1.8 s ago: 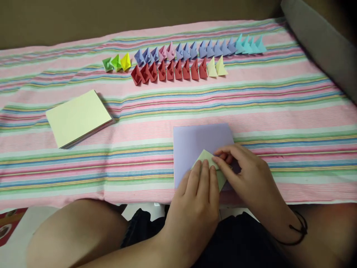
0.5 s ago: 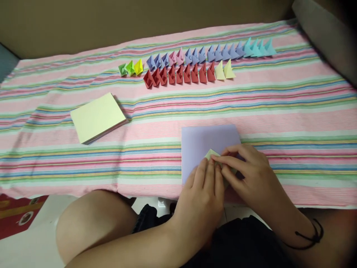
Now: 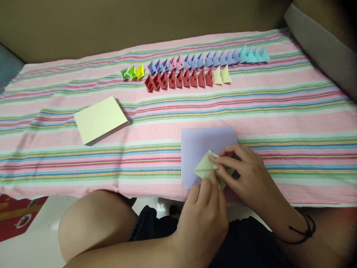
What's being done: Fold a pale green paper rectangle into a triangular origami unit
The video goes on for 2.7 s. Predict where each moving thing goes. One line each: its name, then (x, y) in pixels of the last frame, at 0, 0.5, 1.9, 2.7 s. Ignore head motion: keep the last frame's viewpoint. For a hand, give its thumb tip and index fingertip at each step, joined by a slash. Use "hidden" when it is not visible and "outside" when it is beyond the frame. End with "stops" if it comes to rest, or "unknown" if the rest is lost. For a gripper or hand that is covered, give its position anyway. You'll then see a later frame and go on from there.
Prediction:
left hand: (219, 198)/(220, 179) (215, 193)/(213, 174) (219, 188)/(215, 171) (220, 187)/(223, 168)
right hand: (220, 164)/(211, 160) (220, 164)/(210, 160) (216, 165)/(210, 159) (240, 168)/(223, 156)

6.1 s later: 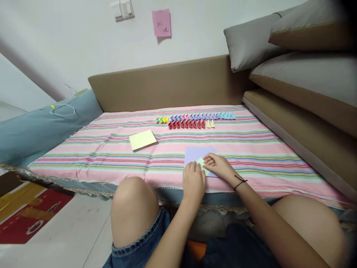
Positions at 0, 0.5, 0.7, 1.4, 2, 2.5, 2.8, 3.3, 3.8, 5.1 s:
left hand: (201, 171)/(200, 166) (194, 171)/(197, 168) (194, 172)/(197, 168) (196, 163)/(196, 159) (197, 166)/(197, 161) (199, 164)/(197, 159) (202, 161)/(200, 159) (199, 158)/(198, 159) (198, 156)/(196, 155) (195, 157)/(199, 155)
right hand: (205, 166)/(204, 161) (206, 166)/(203, 162) (211, 166)/(207, 160) (218, 166)/(211, 160) (210, 165)/(210, 164) (210, 162)/(209, 161) (207, 161)/(210, 156) (208, 159)/(210, 153) (209, 158)/(208, 151) (211, 157)/(208, 152)

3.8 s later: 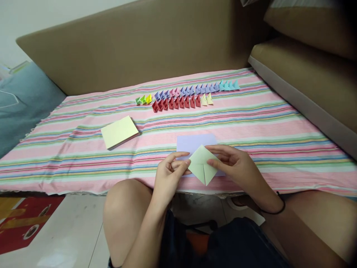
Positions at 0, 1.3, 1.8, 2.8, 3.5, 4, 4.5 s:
folded pale green paper: (203, 165) (203, 165) (205, 162) (207, 163) (208, 167) (213, 172) (213, 173)
left hand: (192, 160)/(190, 154) (188, 161)/(194, 156) (204, 178)/(200, 159) (199, 164)/(192, 154) (201, 168)/(198, 156) (204, 169)/(203, 160) (205, 170)/(204, 161)
right hand: (209, 160)/(206, 147) (211, 158)/(207, 150) (214, 156)/(209, 150) (205, 164)/(205, 159) stops

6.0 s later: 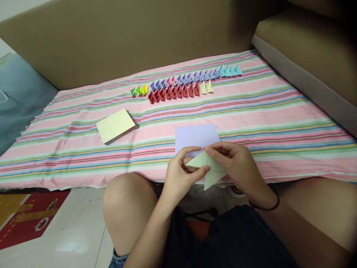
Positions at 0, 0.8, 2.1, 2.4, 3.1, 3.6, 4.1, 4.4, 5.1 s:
folded pale green paper: (209, 166) (213, 164) (208, 163) (204, 160) (188, 163) (199, 200) (203, 163) (206, 161) (214, 171)
left hand: (212, 167)/(201, 151) (204, 159)/(200, 144) (204, 159)/(196, 150) (200, 159)/(194, 151) (183, 169)/(178, 154) (189, 218)/(191, 213) (205, 174)/(193, 169) (207, 164)/(197, 167) (211, 171)/(211, 166)
right hand: (206, 149)/(205, 152) (208, 149)/(207, 150) (207, 148)/(206, 148) (203, 156)/(202, 151) (197, 167)/(197, 156) (208, 194)/(208, 200) (211, 175)/(209, 163) (213, 167)/(213, 161) (213, 167)/(214, 165)

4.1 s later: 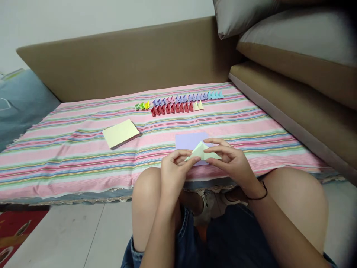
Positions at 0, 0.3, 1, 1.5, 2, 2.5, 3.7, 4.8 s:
folded pale green paper: (201, 153) (202, 154) (209, 163) (208, 163) (209, 161) (206, 165) (206, 167) (209, 160)
left hand: (203, 158)/(194, 157) (204, 155)/(196, 159) (206, 163)/(206, 161) (216, 167)/(208, 159) (205, 159)/(208, 156) (211, 167)/(207, 164) (206, 162)/(201, 156) (210, 165)/(210, 166)
right hand: (207, 162)/(205, 152) (208, 158)/(208, 153) (208, 160)/(208, 160) (210, 156)/(210, 158) (210, 156)/(212, 156) (207, 159)/(207, 158) (207, 167)/(207, 161) (207, 160)/(207, 161)

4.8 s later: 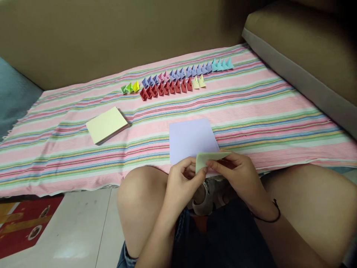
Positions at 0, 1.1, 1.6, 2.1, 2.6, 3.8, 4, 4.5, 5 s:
folded pale green paper: (208, 161) (200, 169) (199, 173) (201, 170) (204, 160) (200, 159) (202, 169) (199, 149) (200, 112)
left hand: (209, 168)/(209, 168) (202, 163)/(201, 165) (201, 165)/(202, 166) (203, 163)/(200, 161) (202, 162)/(193, 154) (204, 163)/(201, 159) (199, 160)/(202, 157) (199, 142)/(204, 134) (208, 107)/(209, 110)
right hand: (204, 162)/(206, 161) (199, 173)/(197, 170) (203, 168)/(205, 169) (213, 157)/(209, 164) (214, 156)/(210, 151) (205, 167)/(204, 164) (208, 166)/(202, 165) (203, 152)/(197, 144) (200, 113)/(200, 114)

